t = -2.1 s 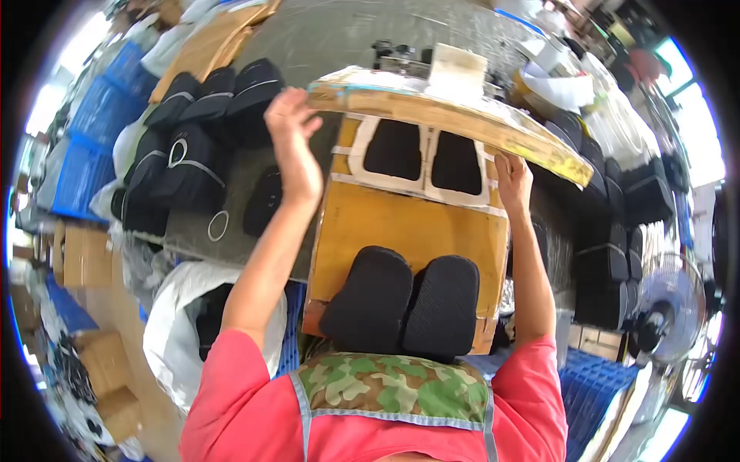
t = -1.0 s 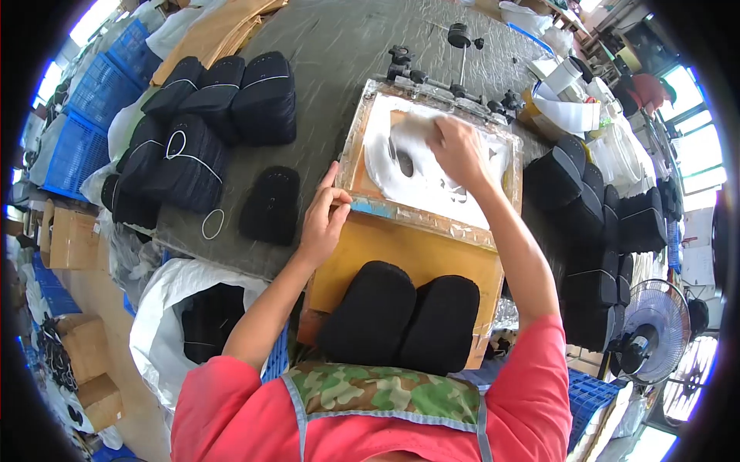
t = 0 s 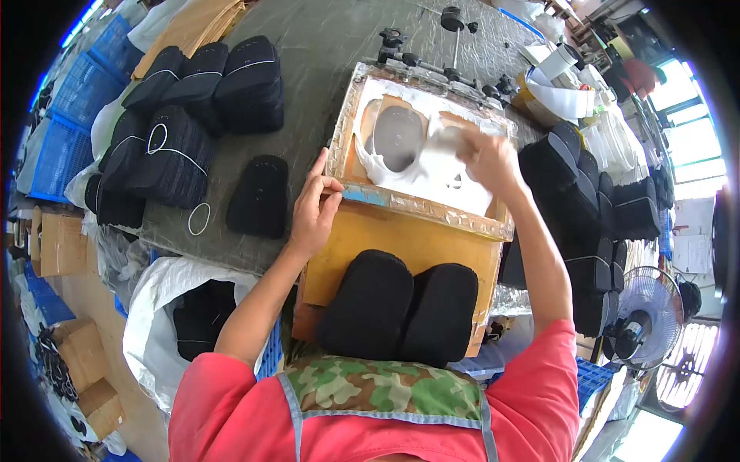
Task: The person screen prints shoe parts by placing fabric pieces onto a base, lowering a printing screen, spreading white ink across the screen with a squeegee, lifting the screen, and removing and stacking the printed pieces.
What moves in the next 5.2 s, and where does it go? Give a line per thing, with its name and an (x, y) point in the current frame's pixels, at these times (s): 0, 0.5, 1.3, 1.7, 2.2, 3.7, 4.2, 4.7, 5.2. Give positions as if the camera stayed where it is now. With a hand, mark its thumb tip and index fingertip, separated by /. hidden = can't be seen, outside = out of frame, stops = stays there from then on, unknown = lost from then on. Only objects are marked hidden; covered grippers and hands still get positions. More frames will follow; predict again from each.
wooden printing screen frame: (425, 152) (433, 154) (496, 132) (461, 117) stops
squeegee: (449, 142) (468, 165) (484, 82) stops
black fabric shoe piece: (460, 156) (460, 156) (460, 156) (407, 151) (414, 151) (255, 209) (256, 210) (268, 199) (268, 199)
black fabric shoe piece: hidden hidden (459, 168) (456, 168) (533, 247) (527, 259) stops
black fabric shoe piece: (441, 311) (441, 311) (441, 311) (441, 311) (441, 311) (441, 311) (441, 317) (497, 192) (509, 218)
left hand: (335, 193)/(337, 189) (337, 195)/(337, 193) (328, 90)/(327, 58) (375, 131)/(380, 118) (378, 128)/(379, 121) (294, 177)/(282, 147) (294, 177)/(284, 152) (288, 182)/(283, 158) (252, 183)/(243, 154)
right hand: (464, 148)/(457, 138) (487, 176)/(482, 161) (493, 168)/(492, 159) (469, 159)/(473, 153) (546, 247)/(554, 230) (461, 309)/(479, 267) (465, 304)/(473, 291) (512, 183)/(511, 173) (520, 196)/(514, 183)

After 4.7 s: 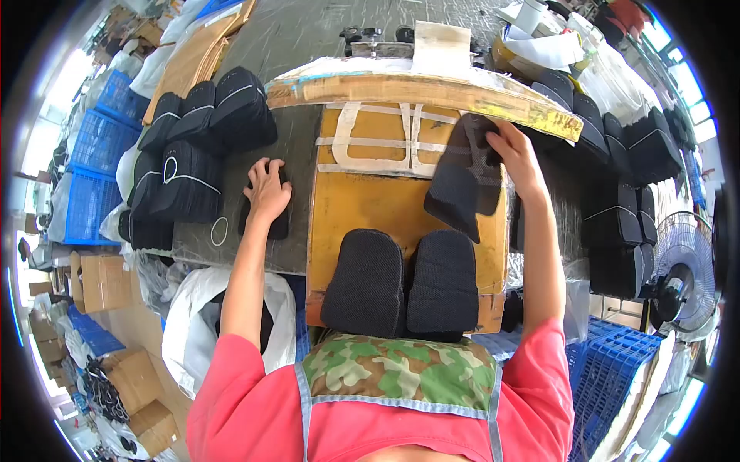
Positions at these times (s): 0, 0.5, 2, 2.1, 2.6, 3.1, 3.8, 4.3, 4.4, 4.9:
black fabric shoe piece: (453, 199) (451, 198) (437, 181) (436, 175) (443, 139) (443, 142) (437, 143) stops
black fabric shoe piece: (476, 150) (499, 175) (448, 282) (448, 282) hidden hidden hidden hidden hidden hidden
black fabric shoe piece: hidden hidden hidden hidden (337, 181) (372, 194) (373, 193) (378, 181) (360, 179) (376, 139)
left hand: (287, 185)/(279, 165) (253, 191)/(242, 168) (442, 245)/(455, 226) (445, 237)/(456, 222) (332, 152)/(353, 140) (397, 171)/(423, 156) (401, 173)/(424, 161) (367, 158)/(387, 138) (350, 153)/(366, 133) (360, 113)/(363, 101)
right hand: (488, 137)/(487, 128) (506, 150)/(499, 139) (446, 178)/(457, 159) (455, 165)/(463, 155) (457, 106)/(463, 92) (453, 111)/(459, 96) (424, 130)/(433, 108) (417, 138)/(431, 107) stops

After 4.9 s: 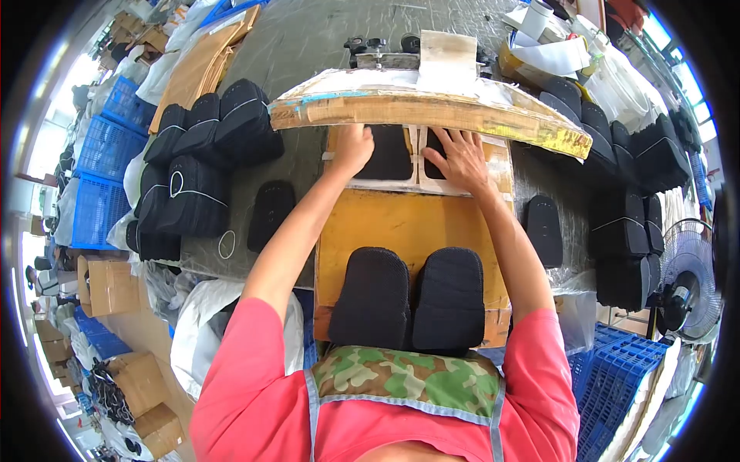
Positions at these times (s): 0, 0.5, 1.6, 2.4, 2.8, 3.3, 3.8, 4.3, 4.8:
wooden printing screen frame: (431, 102) (431, 102) (431, 102) (431, 102) (431, 102) (414, 97) (405, 140) (401, 142) (397, 143)
squeegee: (447, 60) (447, 60) (447, 60) (447, 60) (447, 60) (447, 60) (442, 77) (445, 109) (454, 106)
left hand: (368, 127)/(371, 114) (396, 141)/(381, 114) (412, 144)/(401, 110) (419, 153)/(403, 119) (397, 142)/(391, 117) (245, 113)/(262, 86) (321, 195)/(322, 184) stops
right hand: (424, 151)/(434, 121) (427, 149)/(436, 122) (431, 146)/(432, 121) (433, 145)/(437, 120) (432, 147)/(442, 121) (522, 134)/(526, 120) (461, 83)/(459, 58) (457, 119)/(456, 114) (466, 119)/(469, 111)

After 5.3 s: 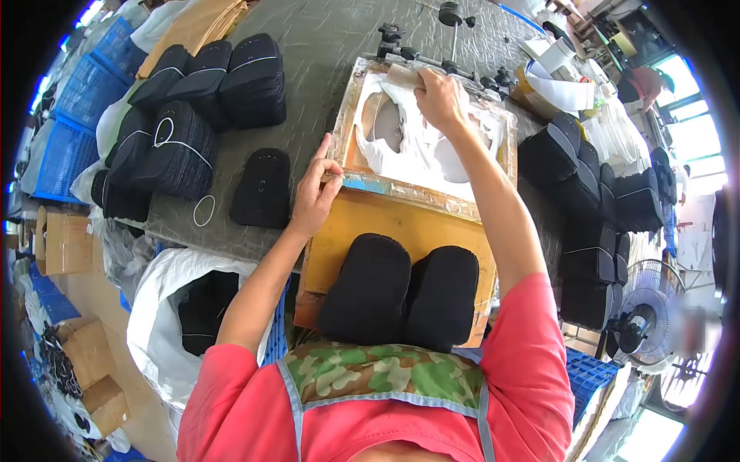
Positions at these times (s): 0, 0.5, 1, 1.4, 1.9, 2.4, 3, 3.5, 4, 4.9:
wooden printing screen frame: (423, 139) (439, 140) (492, 112) (468, 109) stops
squeegee: (409, 79) (449, 88) (468, 64) stops
black fabric shoe piece: (456, 156) (456, 156) (456, 156) (456, 161) (461, 161) (522, 246) (519, 242) (521, 241) (521, 250) (521, 250)
black fabric shoe piece: (397, 138) (397, 138) (397, 138) (400, 140) (401, 140) (398, 139) (250, 199) (266, 187) (262, 197) (259, 188)
left hand: (337, 177)/(335, 174) (340, 176)/(340, 173) (336, 67)/(350, 56) (372, 120)/(373, 112) (382, 124)/(384, 111) (377, 120)/(375, 109) (233, 193)/(237, 180) (249, 182)/(254, 170) (280, 173)/(271, 147) (239, 232)/(229, 213)
right hand: (421, 90)/(420, 88) (467, 93)/(462, 81) (512, 195)/(504, 185) (474, 154)/(479, 151) (485, 153)/(483, 143) (536, 245)/(548, 229) (513, 228)/(532, 206) (519, 226)/(541, 211) (544, 267)/(564, 244) (447, 250)/(454, 227)

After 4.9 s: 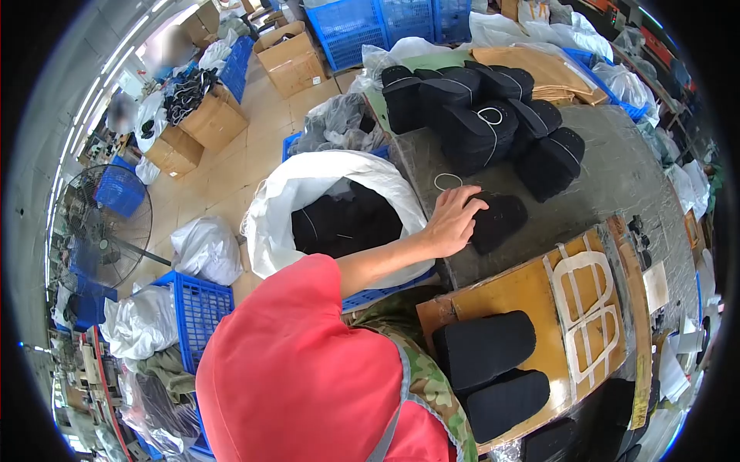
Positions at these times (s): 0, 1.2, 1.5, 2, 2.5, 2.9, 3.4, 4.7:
stack of black fabric pieces: (548, 442) (548, 442) (548, 442) (548, 442) (545, 444) (553, 457) (540, 457) (531, 453)
left hand: (471, 222)/(486, 206) (494, 248)/(513, 234) (497, 253)/(516, 240) (528, 277)/(538, 277) (566, 301)/(577, 307) (585, 393)/(586, 409) (569, 451)/outside outside
right hand: (539, 380)/(555, 372) (545, 384)/(558, 378) (549, 389)/(561, 383) outside (533, 454)/(546, 458) outside/(546, 460) outside/(543, 447) outside/(538, 449)

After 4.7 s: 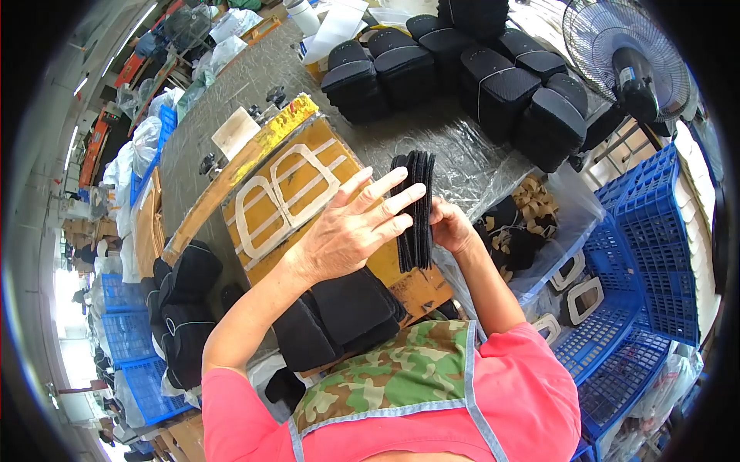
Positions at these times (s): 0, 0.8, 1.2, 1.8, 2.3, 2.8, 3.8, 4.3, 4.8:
stack of black fabric pieces: (414, 210) (432, 166) (426, 173) (432, 166) stops
black fabric shoe piece: hidden (350, 289) (350, 289) (343, 294) (303, 183) (298, 188) stops
black fabric shoe piece: hidden (302, 326) (302, 326) (305, 327) (298, 325) (268, 324) (269, 217) stops
left hand: (386, 227)/(402, 222) (229, 306)/(228, 289) (261, 319)/(249, 288) (283, 318)/(273, 304) (276, 321)/(261, 299) (243, 326)/(238, 309) (269, 207)/(249, 196) (269, 206)/(252, 197) (272, 202)/(258, 189)
right hand: (433, 221)/(408, 202) (420, 147)/(425, 115) (400, 161)/(403, 133) (328, 277)/(306, 259) (284, 157)/(277, 145) (282, 192)/(275, 168) (280, 203)/(275, 170) (283, 192)/(282, 168) (285, 189)/(278, 168)

